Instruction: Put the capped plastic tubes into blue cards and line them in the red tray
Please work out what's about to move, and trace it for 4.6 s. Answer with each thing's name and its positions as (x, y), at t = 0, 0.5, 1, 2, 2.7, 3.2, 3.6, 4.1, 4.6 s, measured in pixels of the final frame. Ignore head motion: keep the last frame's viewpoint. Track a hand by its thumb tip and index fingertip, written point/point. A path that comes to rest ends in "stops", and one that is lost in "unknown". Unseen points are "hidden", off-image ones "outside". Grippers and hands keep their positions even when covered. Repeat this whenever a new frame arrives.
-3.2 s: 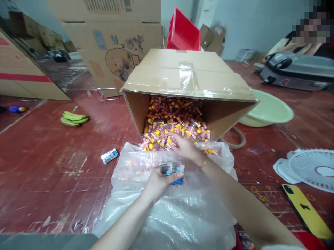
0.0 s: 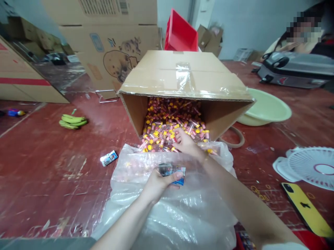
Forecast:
stack of blue cards: (172, 173) (178, 173) (175, 172) (180, 168) (186, 170) (182, 175) (174, 178) (171, 174) (173, 172)
yellow-capped plastic tube: (174, 135) (199, 151) (187, 160) (195, 170) hidden hidden hidden hidden hidden
yellow-capped plastic tube: hidden hidden hidden hidden hidden hidden (165, 133) (188, 140) (189, 159)
blue card: hidden hidden (184, 180) (192, 178) hidden hidden hidden hidden hidden
left hand: (184, 173)/(182, 171) (191, 175)/(188, 179) (191, 172)/(190, 173) (197, 170)/(196, 171) (199, 173)/(194, 168) (192, 175)/(190, 174) (185, 175)/(184, 177) (184, 176)/(179, 175) (190, 174)/(188, 174)
right hand: (173, 144)/(173, 135) (200, 160)/(203, 150) (190, 164)/(191, 156) (185, 185)/(194, 164) unknown

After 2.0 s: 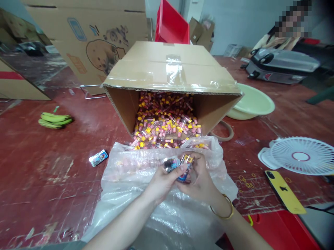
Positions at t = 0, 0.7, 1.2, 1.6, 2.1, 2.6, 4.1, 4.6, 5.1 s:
stack of blue cards: (171, 165) (178, 166) (174, 171) (166, 175) (162, 171) (165, 168) (179, 174) (177, 170) (170, 172)
yellow-capped plastic tube: hidden hidden hidden (157, 130) (179, 136) (181, 155) (253, 182) (253, 249) hidden
blue card: hidden hidden hidden hidden hidden (176, 177) (246, 183) outside hidden
left hand: (189, 166)/(188, 166) (190, 168)/(186, 164) (184, 170)/(182, 170) (176, 171)/(177, 173) (176, 172)/(171, 171) (182, 169)/(180, 170) (190, 172)/(189, 167) (190, 165)/(184, 161) (183, 171)/(179, 169)

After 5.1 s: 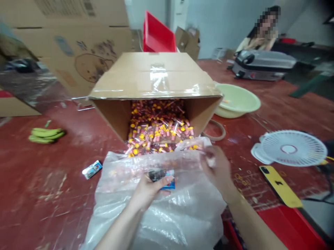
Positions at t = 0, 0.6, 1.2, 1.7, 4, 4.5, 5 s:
stack of blue cards: (162, 178) (157, 176) (156, 175) (156, 176) (163, 174) (155, 180) (161, 178)
yellow-capped plastic tube: hidden (161, 142) (171, 139) (166, 161) hidden hidden hidden
yellow-capped plastic tube: hidden hidden hidden hidden hidden (139, 143) (172, 152)
left hand: (174, 176)/(172, 174) (166, 173)/(167, 173) (167, 176)/(165, 177) (172, 176)/(170, 179) (178, 175)/(174, 171) (164, 178)/(166, 177) (175, 182)/(170, 184)
right hand: (203, 158)/(204, 153) (158, 142)/(159, 139) (167, 139)/(172, 136) (166, 157)/(170, 154) (290, 241)/(292, 241) (145, 143)/(136, 142) (171, 155)/(170, 143)

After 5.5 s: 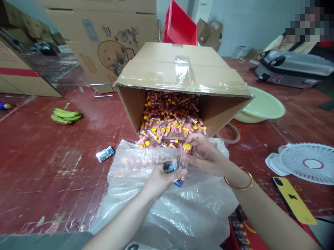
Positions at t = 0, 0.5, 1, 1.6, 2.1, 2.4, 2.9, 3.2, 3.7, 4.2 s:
stack of blue cards: (171, 168) (172, 159) (173, 161) (186, 172) (186, 170) (182, 169) (162, 168) (164, 165) (170, 166) (168, 165)
yellow-capped plastic tube: (185, 155) (185, 165) (185, 166) (251, 184) outside hidden hidden hidden hidden hidden
yellow-capped plastic tube: hidden hidden hidden hidden hidden hidden hidden (181, 136) (188, 141) (180, 152)
blue card: (180, 178) (182, 171) (182, 173) (243, 188) outside hidden hidden hidden hidden hidden
left hand: (189, 171)/(186, 170) (191, 157)/(191, 159) (191, 159)/(191, 163) (198, 172)/(195, 168) (199, 167)/(194, 163) (194, 169)/(188, 166) (175, 167)/(171, 166) (174, 161)/(174, 163) (180, 164)/(180, 168) (185, 170)/(178, 173)
right hand: (187, 158)/(185, 145) (177, 179)/(184, 156) (178, 180)/(184, 159) (261, 190)/(261, 188) outside (299, 238)/(302, 237) (167, 140)/(170, 141) (179, 139)/(178, 136) (191, 141)/(191, 134) (185, 150)/(184, 147)

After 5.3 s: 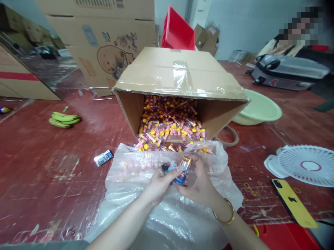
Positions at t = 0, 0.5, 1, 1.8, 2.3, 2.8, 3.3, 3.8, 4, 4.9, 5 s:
stack of blue cards: (169, 168) (182, 174) (190, 175) (169, 172) (175, 170) (170, 169) (172, 163) (174, 168) (173, 168) (185, 170) (178, 167)
yellow-capped plastic tube: (185, 167) (254, 188) outside hidden hidden hidden hidden hidden hidden hidden hidden
yellow-capped plastic tube: hidden hidden hidden (186, 128) (198, 144) (184, 157) (186, 166) (188, 167) (187, 167) outside hidden
blue card: (182, 176) (245, 189) outside hidden hidden hidden hidden hidden hidden hidden hidden
blue card: hidden hidden hidden hidden hidden (178, 179) (182, 173) (185, 176) (185, 176) outside hidden
left hand: (183, 168)/(184, 172) (195, 173)/(192, 166) (206, 173)/(197, 166) (181, 171)/(177, 172) (187, 174)/(182, 174) (186, 171)/(184, 173) (188, 161)/(190, 164) (192, 170)/(192, 170) (191, 170)/(191, 169) (198, 171)/(193, 165) (192, 168)/(187, 162)
right hand: (178, 183)/(184, 158) (259, 189)/(260, 189) outside (185, 129)/(188, 125) (202, 144)/(207, 138) (185, 152)/(188, 151) (178, 181)/(187, 159) (178, 182)/(189, 163) (179, 182)/(189, 162) outside outside

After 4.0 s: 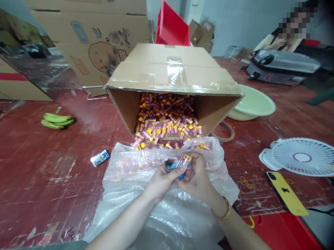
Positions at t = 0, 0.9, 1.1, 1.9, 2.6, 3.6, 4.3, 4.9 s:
stack of blue cards: (170, 165) (182, 167) (175, 164) (159, 170) (167, 169) (167, 173) (168, 175) (172, 176)
yellow-capped plastic tube: (184, 164) outside hidden hidden hidden hidden hidden hidden
yellow-capped plastic tube: hidden hidden hidden (154, 147) (193, 140) (178, 153) (179, 165) (245, 178)
blue card: (182, 173) outside hidden hidden hidden hidden hidden hidden
blue card: hidden hidden hidden hidden hidden (173, 174) (178, 174) (237, 181)
left hand: (188, 167)/(187, 166) (195, 167)/(190, 162) (189, 165)/(184, 159) (171, 168)/(171, 169) (179, 170)/(176, 172) (181, 171)/(176, 175) (181, 164)/(183, 165) (176, 165)/(179, 165)
right hand: (176, 179)/(186, 159) outside outside (153, 144)/(156, 143) (192, 148)/(193, 139) (177, 155)/(181, 147) (173, 180)/(178, 157) (251, 181)/(252, 182)

